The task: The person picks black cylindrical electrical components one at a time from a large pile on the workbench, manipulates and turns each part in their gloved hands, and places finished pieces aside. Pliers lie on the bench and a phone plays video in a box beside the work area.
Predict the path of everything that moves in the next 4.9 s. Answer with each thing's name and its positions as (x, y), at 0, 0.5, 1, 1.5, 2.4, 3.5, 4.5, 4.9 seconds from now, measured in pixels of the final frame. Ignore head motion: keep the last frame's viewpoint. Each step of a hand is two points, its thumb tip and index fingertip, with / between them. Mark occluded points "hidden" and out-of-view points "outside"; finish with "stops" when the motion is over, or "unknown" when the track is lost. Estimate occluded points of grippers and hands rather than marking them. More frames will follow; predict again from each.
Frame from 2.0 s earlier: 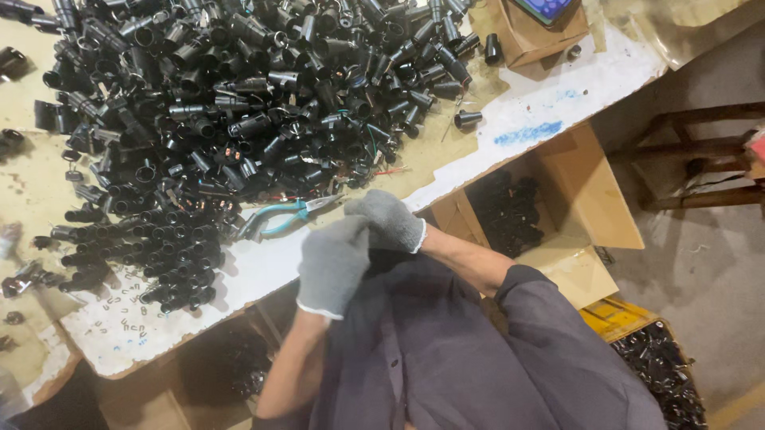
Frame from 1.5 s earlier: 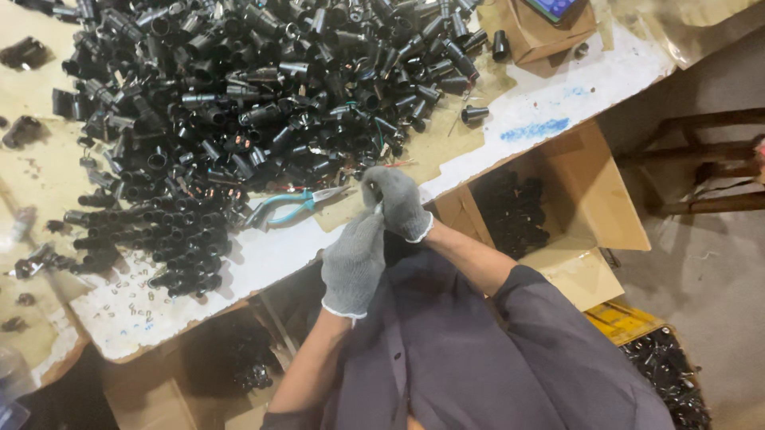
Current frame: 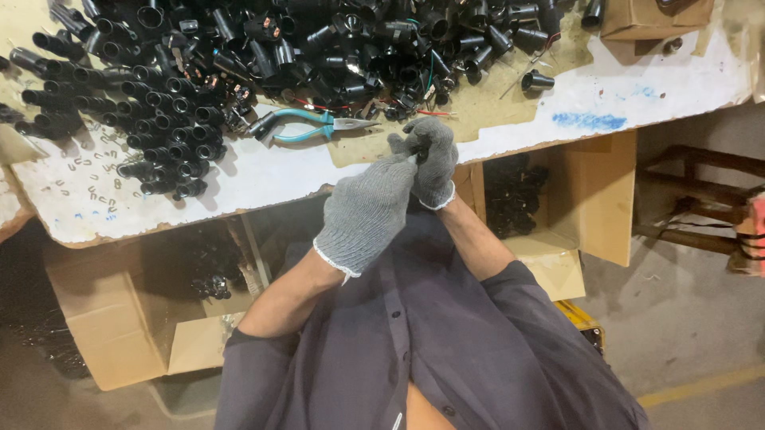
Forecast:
black cylindrical socket: (420, 153) (419, 152) (419, 155) (408, 164) hidden (423, 149) hidden hidden
left hand: (401, 186)/(412, 164) (402, 194)/(411, 171) (404, 189)/(413, 170) (404, 171)/(409, 168) (404, 167)/(407, 162) (398, 183)/(408, 164) (405, 163)/(407, 161) (400, 157)/(403, 155)
right hand: (388, 134)/(417, 125) (389, 135)/(416, 129) (388, 136)/(413, 130) (388, 146)/(404, 147) (380, 152)/(389, 136) (387, 129)/(420, 119) (390, 148)/(405, 145) (383, 155)/(392, 142)

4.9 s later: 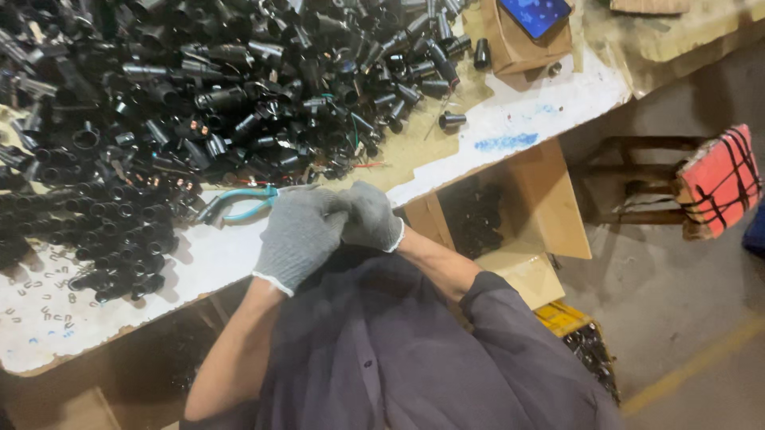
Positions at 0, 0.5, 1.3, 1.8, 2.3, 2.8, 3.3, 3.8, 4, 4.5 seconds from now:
black cylindrical socket: hidden (350, 202) (348, 179) (339, 181) (351, 186) (363, 209) (366, 233) (368, 241) (361, 251) (374, 251)
thin silver screwdriver: hidden hidden (339, 202) (317, 198) (304, 225) (303, 239) (319, 265) (325, 278) (318, 279) (339, 279)
left hand: (342, 212)/(345, 208) (364, 239)/(365, 231) (337, 223)/(337, 203) (319, 216)/(318, 193) (296, 239)/(285, 218) (295, 269)/(286, 253) (306, 300)/(315, 290) (332, 314)/(322, 299) (328, 312)/(315, 285) (342, 315)/(333, 278)
right hand: (330, 211)/(333, 199) (336, 199)/(337, 193) (313, 186)/(333, 153) (334, 180)/(323, 162) (336, 183)/(341, 156) (345, 208)/(352, 175) (345, 239)/(342, 217) (342, 249)/(347, 231) (330, 253)/(336, 238) (340, 253)/(356, 233)

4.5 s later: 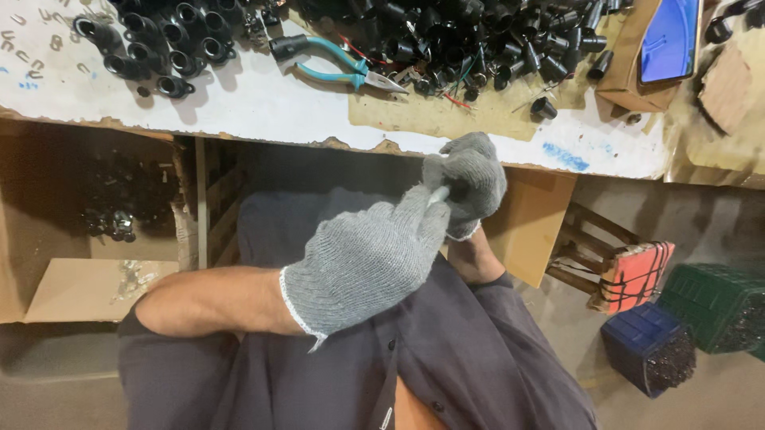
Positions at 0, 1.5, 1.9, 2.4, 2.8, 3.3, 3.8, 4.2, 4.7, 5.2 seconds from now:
black cylindrical socket: (455, 190) hidden (466, 165) (451, 109) (477, 144) hidden hidden hidden hidden hidden
thin silver screwdriver: (436, 197) hidden hidden (440, 119) (454, 162) hidden hidden hidden (412, 92) (415, 92)
left hand: (415, 233)/(434, 193) (438, 205)/(449, 181) (458, 210)/(457, 191) (430, 147)/(443, 113) (432, 199)/(446, 171) (421, 134)/(429, 125) (414, 94)/(437, 53) (420, 91)/(434, 58) (413, 98)/(424, 70) (406, 95)/(425, 68)
right hand: (418, 173)/(446, 163) (445, 166)/(471, 148) (447, 139)/(470, 121) (432, 69)/(463, 55) (451, 111)/(495, 109) (430, 75)/(435, 63) (422, 72)/(425, 52) (416, 69)/(417, 47) (413, 67)/(415, 51) (420, 71)/(418, 57)

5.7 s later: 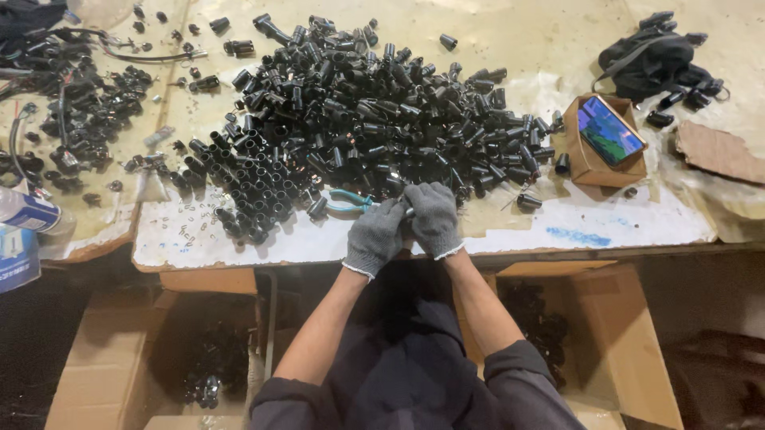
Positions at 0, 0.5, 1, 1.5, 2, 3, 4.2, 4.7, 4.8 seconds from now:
left hand: (404, 216)/(408, 199) (406, 216)/(409, 195) (405, 219)/(411, 202) (405, 219)/(412, 199) (406, 219)/(405, 200) (396, 230)/(403, 211) (406, 226)/(411, 208) stops

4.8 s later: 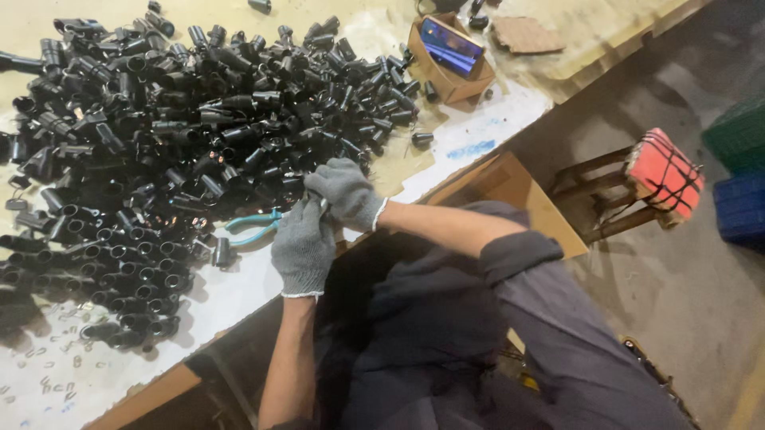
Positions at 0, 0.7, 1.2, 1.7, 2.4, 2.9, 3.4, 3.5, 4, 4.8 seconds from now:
black cylindrical socket: hidden hidden hidden hidden hidden hidden (331, 189) (329, 191) (340, 188) (353, 204)
thin silver screwdriver: (323, 205) hidden hidden hidden (319, 208) (314, 207) (319, 204) (321, 206) (322, 205) (300, 199)
left hand: (320, 217)/(315, 194) (318, 211)/(311, 202) (312, 210)/(307, 203) (316, 217)/(307, 200) (319, 220)/(311, 201) (312, 220)/(309, 199) (315, 225)/(311, 210) (316, 227)/(312, 213) (319, 230)/(313, 214) (304, 224)/(294, 211)
right hand: (302, 198)/(301, 184) (313, 209)/(298, 197) (314, 202)/(298, 193) (322, 213)/(308, 201) (325, 212)/(310, 200) (319, 207)/(305, 197) (338, 199)/(328, 181) (341, 198)/(328, 180) (337, 198)/(337, 176) (333, 213)/(340, 203)

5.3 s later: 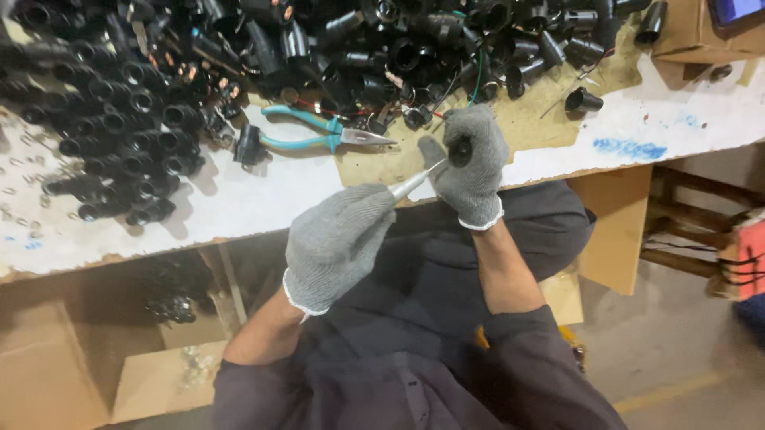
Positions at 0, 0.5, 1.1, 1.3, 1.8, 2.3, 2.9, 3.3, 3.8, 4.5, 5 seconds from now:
black cylindrical socket: (459, 152) (460, 155) (472, 159) (476, 160) (480, 161) (472, 171) (466, 178) (470, 163) (498, 149) (484, 159) (479, 167)
thin silver screwdriver: (409, 185) (430, 180) (446, 183) (452, 182) (455, 180) (452, 186) (452, 181) (452, 178) (452, 182) (458, 177) hidden
left hand: (390, 215)/(389, 196) (413, 215)/(420, 189) (430, 233)/(437, 190) (434, 229)/(441, 185) (435, 231)/(443, 176) (439, 221)/(438, 194) (438, 188)/(427, 189) (438, 212)/(441, 193) (434, 222)/(431, 183) (435, 216)/(439, 169) (442, 215)/(438, 196)
right hand: (422, 137)/(451, 138) (429, 135)/(451, 133) (446, 132)/(468, 126) (454, 132)/(475, 126) (476, 133)/(481, 126) (465, 146)/(470, 141) (450, 161)/(462, 153) (455, 143)/(461, 137) (492, 119)/(506, 111) (468, 138)/(489, 128) (454, 140)/(475, 138)

